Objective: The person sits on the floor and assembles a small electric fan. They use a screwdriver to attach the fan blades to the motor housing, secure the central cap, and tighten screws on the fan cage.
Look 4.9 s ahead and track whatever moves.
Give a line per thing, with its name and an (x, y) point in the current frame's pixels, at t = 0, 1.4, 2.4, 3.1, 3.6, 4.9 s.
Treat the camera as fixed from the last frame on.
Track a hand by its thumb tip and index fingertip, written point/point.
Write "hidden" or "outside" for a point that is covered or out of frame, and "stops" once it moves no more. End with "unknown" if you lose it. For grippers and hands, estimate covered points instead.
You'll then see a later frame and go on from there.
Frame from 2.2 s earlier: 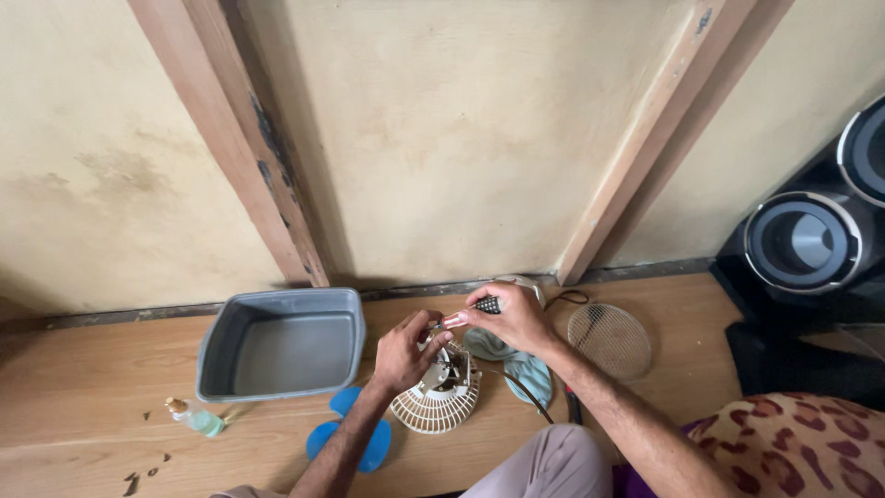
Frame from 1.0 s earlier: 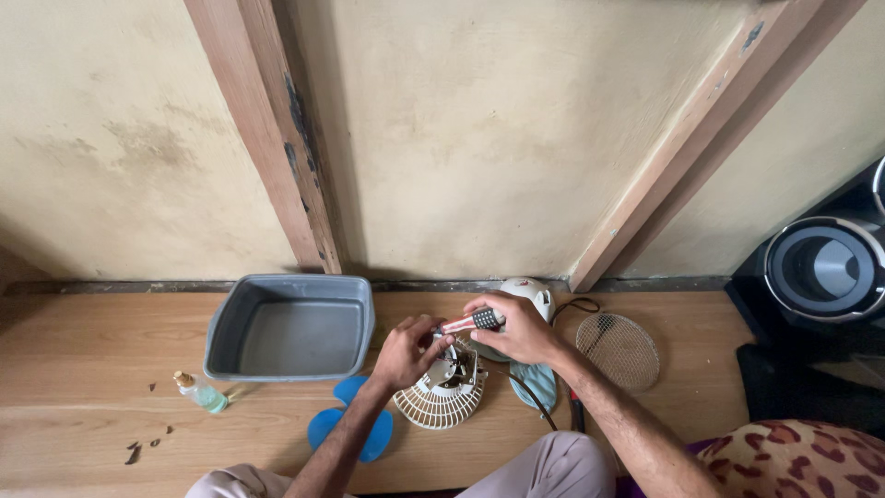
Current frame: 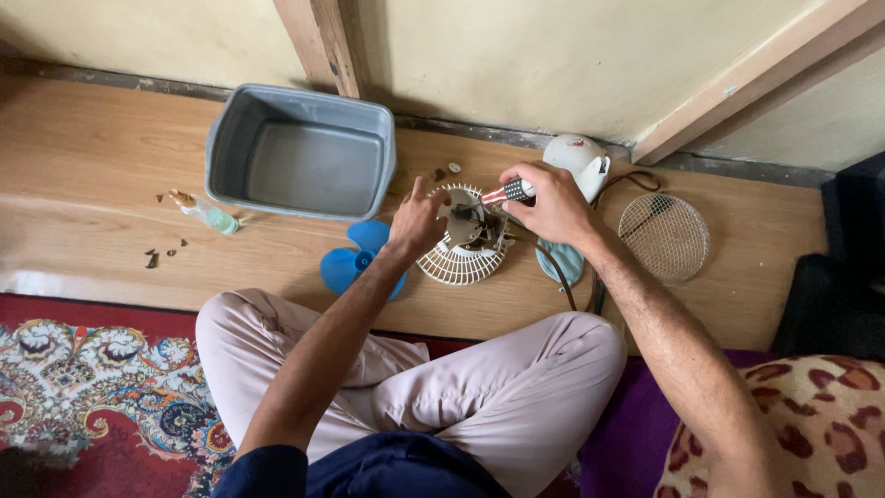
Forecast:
screwdriver with stars-and-stripes handle: (498, 195) (481, 203) (482, 200) (480, 194) (478, 197) (473, 205)
right hand: (506, 204)/(504, 182) (490, 219)/(479, 192) (482, 214)/(490, 190) (476, 209)/(491, 178) (487, 204)/(480, 184) (477, 223)/(476, 194)

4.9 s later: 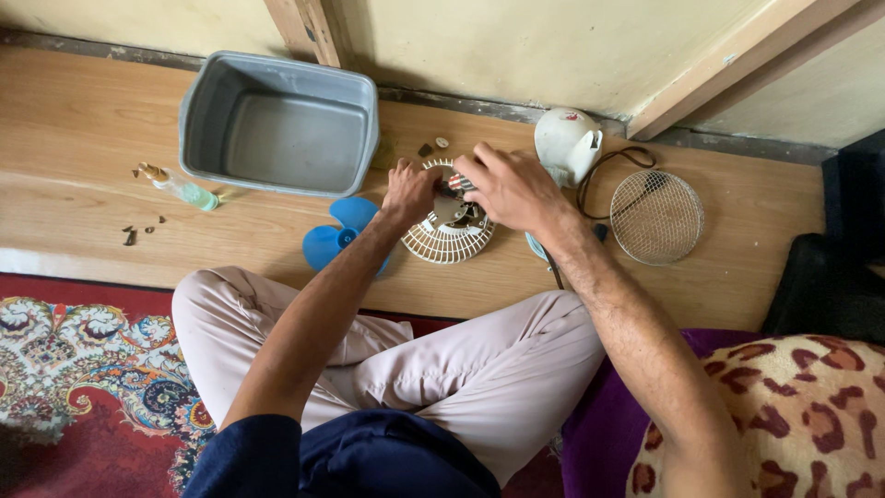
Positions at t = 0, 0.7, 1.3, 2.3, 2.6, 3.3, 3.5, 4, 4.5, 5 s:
screwdriver with stars-and-stripes handle: (462, 181) (465, 176) (472, 174) (478, 173) (480, 173) (478, 169) (479, 170) (480, 170) (485, 169) (526, 138)
right hand: (466, 200)/(464, 169) (470, 189)/(464, 164) (466, 184)/(482, 158) (466, 172)/(493, 166) (477, 164)/(501, 164) (483, 184)/(488, 150) (481, 188)/(491, 152) (479, 188)/(498, 158) (488, 184)/(497, 158) (533, 144)/(545, 131)

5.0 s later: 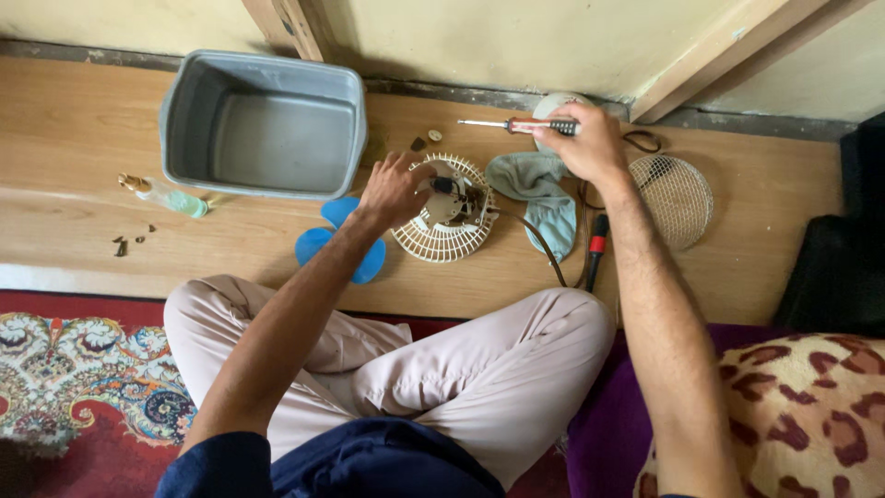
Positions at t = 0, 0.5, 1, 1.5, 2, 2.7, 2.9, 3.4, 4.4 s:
screwdriver with stars-and-stripes handle: (526, 126) (500, 157) (485, 161) (478, 159) (461, 148) stops
left hand: (428, 193)/(433, 174) (431, 185)/(438, 150) (423, 159)/(419, 156) (433, 162)/(429, 159) (441, 161)/(438, 159) (452, 154)/(445, 158) (448, 157)/(445, 159) (432, 155)/(432, 179) (450, 205)/(442, 170)
right hand: (534, 132)/(546, 117) (507, 164)/(517, 159) (494, 174)/(503, 160) (492, 170)/(497, 154) (459, 208)/(459, 186) (442, 198)/(462, 191) (443, 193)/(464, 186) (450, 184)/(453, 169) (480, 181)/(476, 173)

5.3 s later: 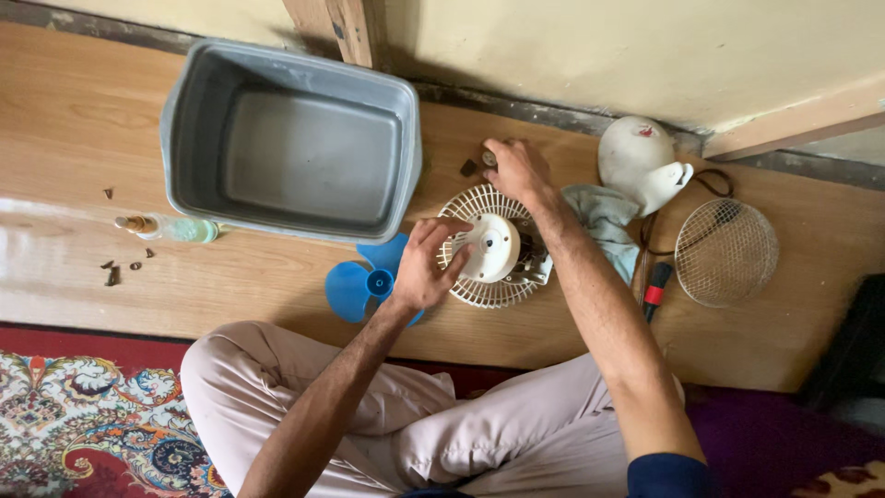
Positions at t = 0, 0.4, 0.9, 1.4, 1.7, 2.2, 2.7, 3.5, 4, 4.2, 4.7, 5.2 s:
small round white knob: (489, 158) (485, 152) (474, 165) (457, 285) (455, 332) (455, 318) (441, 337) (452, 259) (470, 239) (472, 234) stops
left hand: (470, 253)/(469, 228) (460, 244)/(461, 229) (448, 226)/(441, 195) (461, 292)/(460, 237) (453, 328)/(452, 267) (448, 300)/(452, 277) (426, 319)/(459, 299) (442, 259)/(449, 259) (475, 240)/(472, 231) (479, 235)/(474, 228) (473, 242)/(480, 229) (480, 239)/(476, 232)
right hand: (487, 177)/(486, 150) (491, 161)/(484, 146) (490, 174)/(478, 159) (481, 295)/(481, 283) (478, 339)/(480, 337) (463, 339)/(478, 338) (458, 351)/(461, 337) (505, 257)/(508, 241) (510, 236)/(519, 222) (504, 241)/(513, 220) stops

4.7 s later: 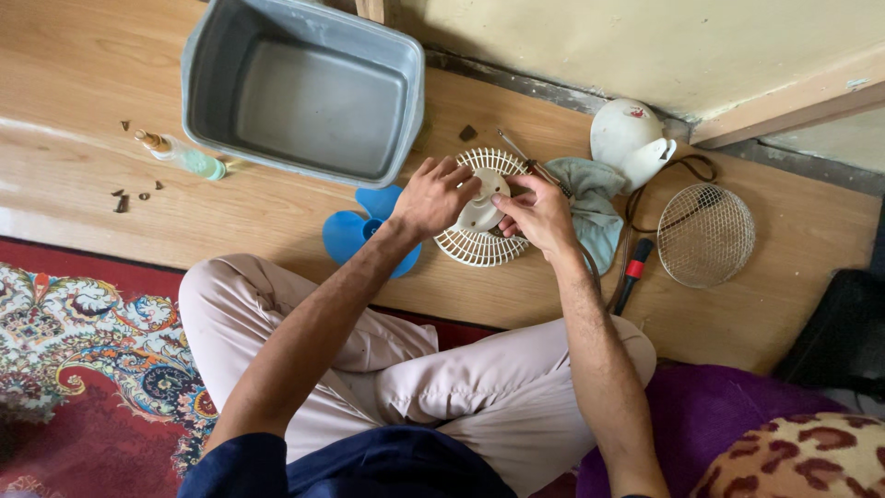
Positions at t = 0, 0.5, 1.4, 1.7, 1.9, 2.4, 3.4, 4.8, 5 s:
small round white knob: (473, 184) (471, 187) (471, 189) (475, 193) (477, 193) (478, 193) (499, 193) stops
left hand: (467, 197)/(474, 186) (473, 193)/(470, 187) (474, 192)/(468, 189) (477, 193)/(467, 190) (477, 196)/(468, 191) (478, 196)/(469, 194) (489, 186)/(486, 182) stops
right hand: (495, 199)/(502, 181) (500, 197)/(505, 182) (501, 195)/(502, 182) (498, 196)/(500, 183) (499, 197)/(501, 184) (499, 200)/(501, 183) (521, 177)/(520, 183) (527, 211)/(523, 200) (522, 212)/(521, 202)

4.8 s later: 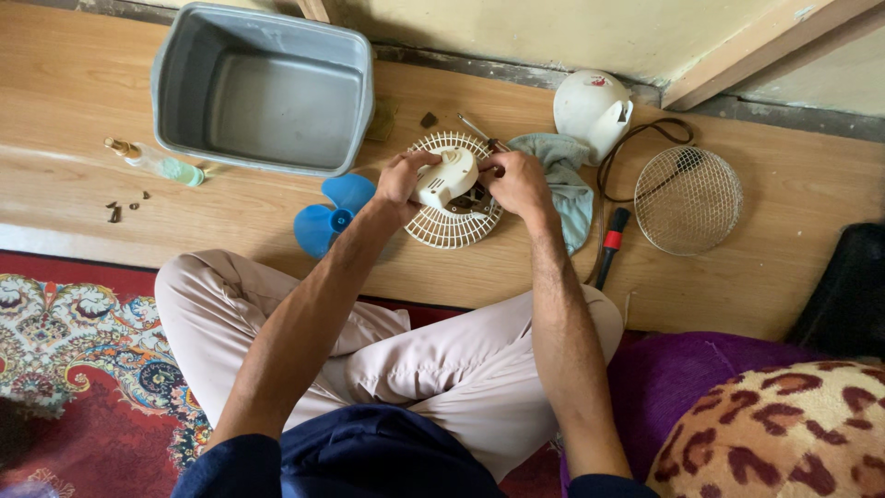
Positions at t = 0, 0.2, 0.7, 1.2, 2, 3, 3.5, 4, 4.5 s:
left hand: (435, 158)/(428, 155) (436, 157)/(425, 151) (439, 160)/(422, 154) (433, 161)/(419, 162) (436, 175)/(424, 176) (438, 165)/(434, 147) (435, 168)/(434, 149) (436, 168)/(441, 140) (437, 167)/(441, 143)
right hand: (484, 177)/(480, 167) (480, 178)/(479, 169) (483, 158)/(482, 153) (440, 217)/(460, 143) (435, 216)/(459, 142) (464, 210)/(451, 150) (463, 210)/(449, 154) (461, 210)/(458, 138) (481, 209)/(485, 155)

